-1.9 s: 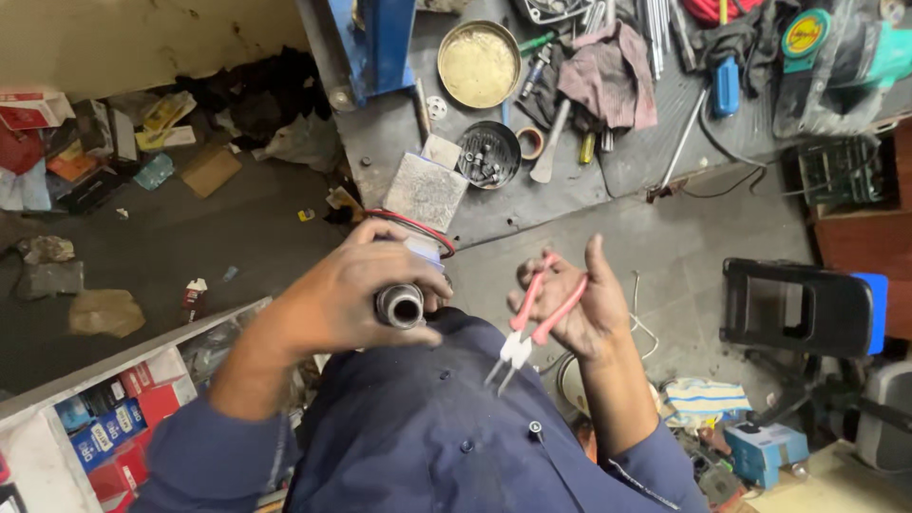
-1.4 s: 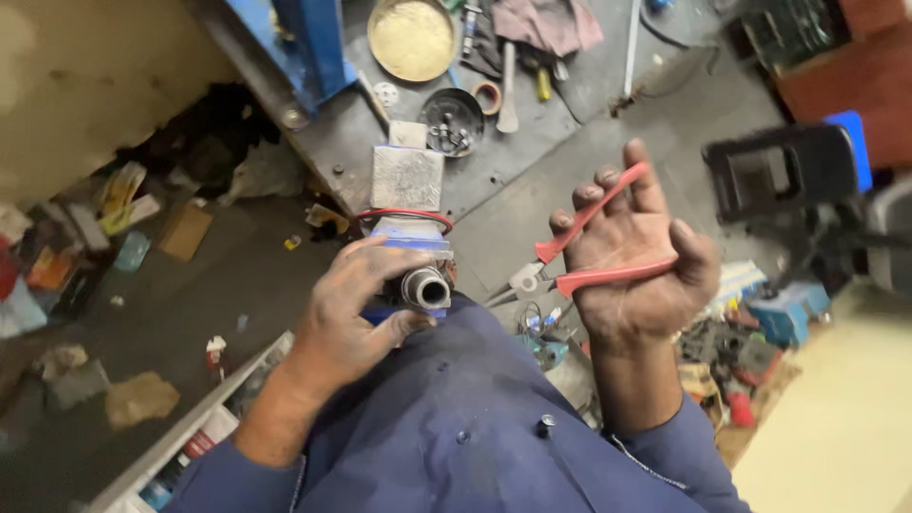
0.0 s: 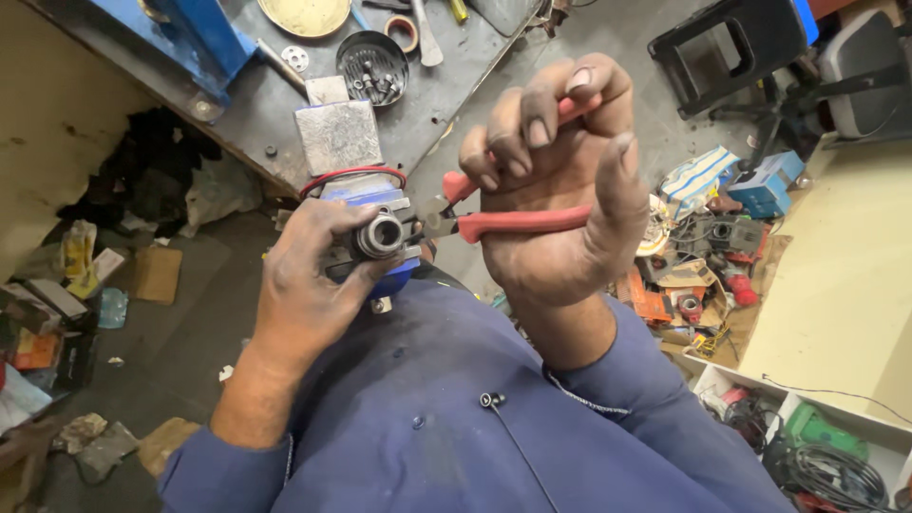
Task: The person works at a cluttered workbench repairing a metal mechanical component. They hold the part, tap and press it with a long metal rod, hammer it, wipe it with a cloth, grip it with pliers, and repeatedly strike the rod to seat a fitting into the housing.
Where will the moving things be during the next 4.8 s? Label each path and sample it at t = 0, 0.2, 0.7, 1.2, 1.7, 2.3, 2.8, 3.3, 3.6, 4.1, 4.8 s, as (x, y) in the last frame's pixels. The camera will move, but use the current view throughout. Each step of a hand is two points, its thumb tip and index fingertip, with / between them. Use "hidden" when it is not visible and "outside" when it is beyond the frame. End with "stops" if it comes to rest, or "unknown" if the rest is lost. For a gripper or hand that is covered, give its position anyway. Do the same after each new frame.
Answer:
red-handled circlip pliers: (502, 192) (504, 193) (488, 189) (464, 218) (461, 224) (446, 208) (439, 209) (439, 190) (448, 162) (478, 145) (471, 214)
left hand: (391, 258)/(365, 214) (389, 259)/(366, 216) (388, 265)/(364, 218) (398, 269)/(366, 219) (373, 271)/(358, 217) (323, 256)/(346, 226) (320, 250)/(337, 221) (330, 250)/(337, 225) (328, 252)/(340, 226) (322, 253)/(341, 224) (360, 89)/(320, 58)
right hand: (639, 151)/(575, 127) (626, 156)/(564, 124) (624, 157)/(526, 78) (540, 271)/(531, 160) (531, 233)/(554, 192) (492, 197)/(523, 161) (475, 200)/(514, 162) (471, 170)/(504, 134) (472, 114)/(509, 93) (555, 137)/(530, 25) (486, 270)/(480, 191)

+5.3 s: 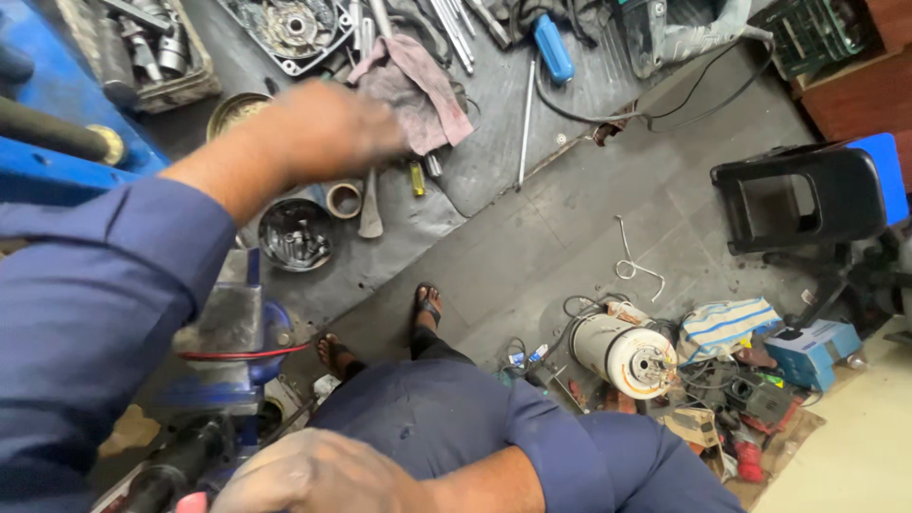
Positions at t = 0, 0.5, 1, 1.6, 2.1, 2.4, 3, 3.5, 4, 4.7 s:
red-handled circlip pliers: (192, 503) outside outside outside outside outside outside outside outside outside
green-handled screwdriver: (315, 91) (315, 91) (325, 81) (338, 156) (202, 243) (71, 327) outside outside outside hidden
left hand: (375, 144)/(383, 141) (409, 189)/(421, 182) (303, 103)/(299, 87) (219, 111)/(202, 101) (350, 187)/(374, 191) unknown
right hand: outside outside/(232, 502) outside outside/(200, 486) outside/(293, 430) outside/(279, 458) outside outside outside outside

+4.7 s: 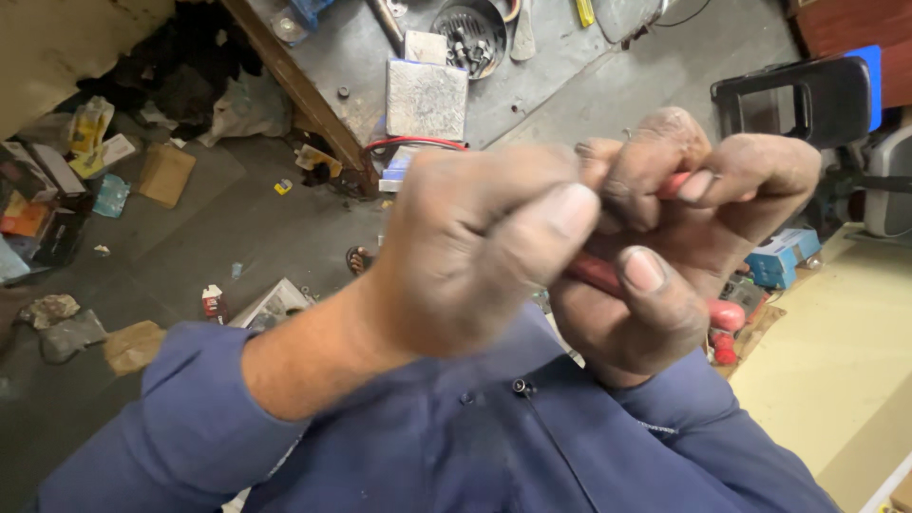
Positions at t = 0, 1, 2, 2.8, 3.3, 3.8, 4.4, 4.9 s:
red-handled circlip pliers: (620, 249) (604, 243) (590, 245) (596, 204) (592, 180) (583, 181) (566, 183) (552, 200)
green-handled screwdriver: hidden (355, 250) (415, 253) (419, 248) (419, 247) (266, 262) hidden hidden
left hand: (567, 215)/(552, 249) (447, 278)/(425, 223) (468, 252)/(454, 183) (476, 251)/(463, 186) (474, 250)/(464, 183) (198, 288)/(295, 286) (342, 175)/(388, 232) (394, 180)/(423, 246)
right hand: (642, 255)/(704, 203) (625, 267)/(693, 204) (597, 266)/(686, 198) (609, 207)/(701, 125) (593, 157)/(660, 88) (601, 154)/(668, 72) (570, 156)/(645, 86) (554, 180)/(629, 97)

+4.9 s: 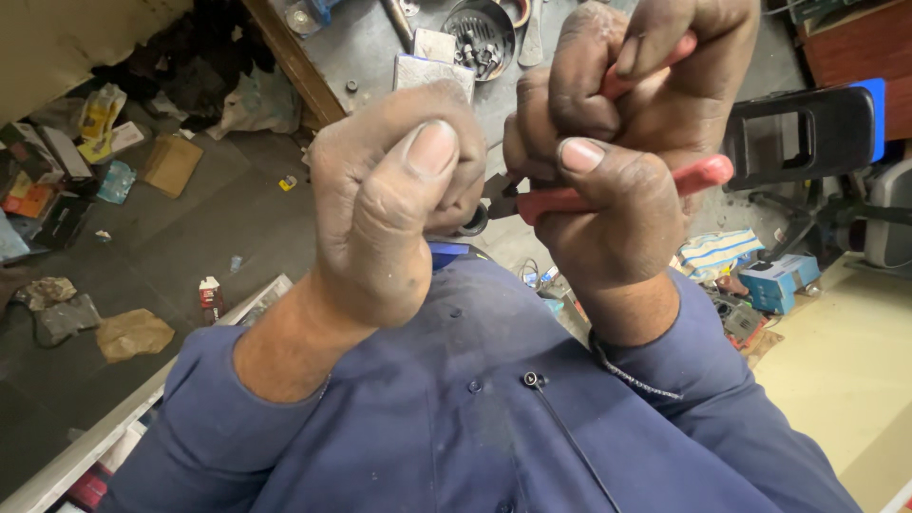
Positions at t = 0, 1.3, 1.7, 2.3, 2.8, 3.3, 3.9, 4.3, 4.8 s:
red-handled circlip pliers: (570, 171) (589, 179) (593, 191) (628, 163) (637, 208) (604, 151) (604, 188) (606, 216) (641, 215)
green-handled screwdriver: hidden hidden hidden hidden hidden hidden (306, 173) (330, 148) hidden
left hand: (435, 137)/(451, 207) (341, 86)/(388, 184) (365, 105)/(400, 205) (484, 227)/(487, 248) (491, 318)/(481, 310) (414, 265)/(428, 277) (245, 168)/(365, 204) (299, 105)/(387, 211) (496, 122)/(501, 197)
right hand: (573, 152)/(644, 80) (587, 167)/(672, 112) (584, 189)/(672, 124) (557, 171)/(622, 98) (579, 214)/(636, 136) (531, 179)/(607, 89) (572, 203)/(659, 137) (629, 262)/(737, 217) (625, 229)/(724, 195)

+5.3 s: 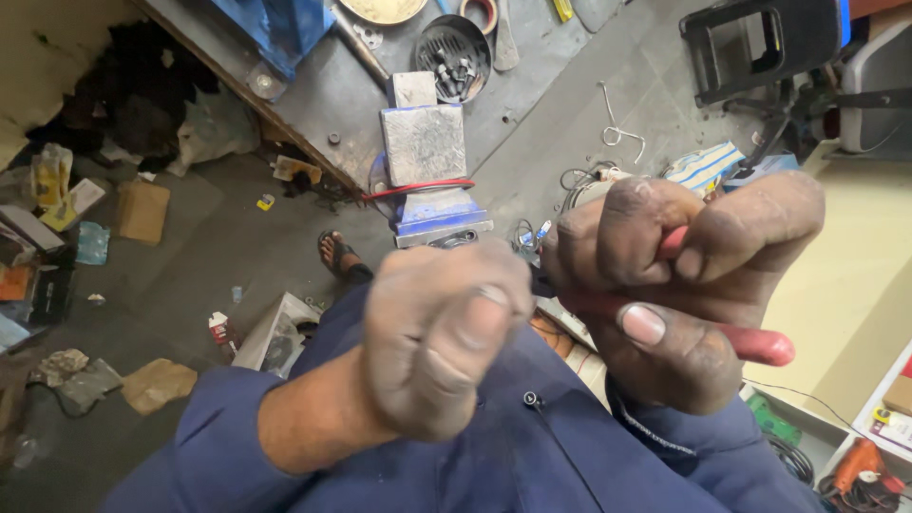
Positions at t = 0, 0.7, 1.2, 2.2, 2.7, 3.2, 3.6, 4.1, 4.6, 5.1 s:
red-handled circlip pliers: (634, 285) (619, 239) (615, 238) (627, 268) (658, 306) (675, 349) (668, 332) (623, 321) (637, 300) (660, 315)
green-handled screwdriver: hidden hidden hidden hidden hidden hidden hidden (363, 221) (416, 264) (454, 296)
left hand: (493, 292)/(503, 318) (559, 276)/(548, 311) (549, 414)/(530, 411) (515, 318)/(497, 342) (565, 331)/(527, 348) (551, 368)/(527, 366) (567, 186)/(497, 257) (414, 233)/(385, 250) (482, 333)/(503, 255) (486, 309)/(498, 244)
right hand: (633, 318)/(715, 262) (609, 263)/(682, 175) (618, 248)/(699, 152) (634, 314)/(701, 235) (652, 365)/(760, 307) (643, 370)/(747, 346) (681, 376)/(753, 341) (708, 329)/(755, 306) (759, 288)/(775, 318) (706, 362)/(776, 297)

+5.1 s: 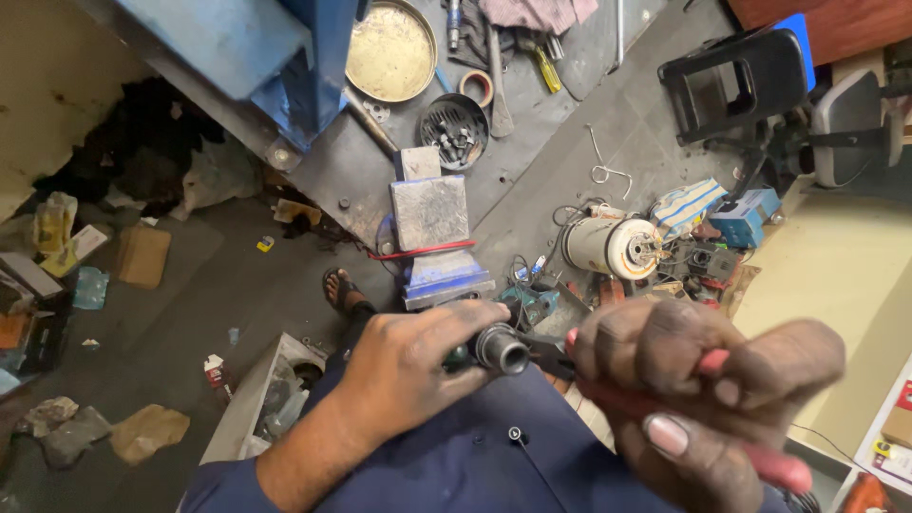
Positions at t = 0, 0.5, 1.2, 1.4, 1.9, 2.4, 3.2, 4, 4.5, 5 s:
red-handled circlip pliers: (648, 385) (793, 270) (466, 41) (473, 48) outside outside outside outside outside outside
green-handled screwdriver: (459, 356) (466, 353) (501, 394) (499, 400) (489, 381) outside (464, 50) (540, 4) (513, 10) (513, 10)
cylindrical metal sleeve: (494, 346) (492, 341) (483, 332) (478, 331) (470, 325) (542, 406) hidden (383, 52) stops
pink cloth rag: (539, 14) (539, 14) (539, 14) (539, 14) (539, 14) (539, 14) (539, 14) (539, 14) (539, 14) outside
long flat metal chisel: (497, 80) (497, 80) (497, 80) (497, 80) (497, 80) (497, 80) (497, 80) (465, 30) (447, 3) (443, 48)
left hand: (489, 368)/(499, 308) (491, 363)/(492, 298) (497, 337)/(446, 304) (491, 334)/(440, 311) (490, 321)/(435, 295) (576, 407)/(489, 369) (459, 64)/(424, 72) (509, 63)/(494, 14) (493, 49)/(488, 42) (516, 48)/(502, 46)
right hand: (689, 438)/(746, 376) (908, 287)/outside (461, 19)/outside (485, 5)/outside outside outside (580, 71)/(591, 30) outside outside outside

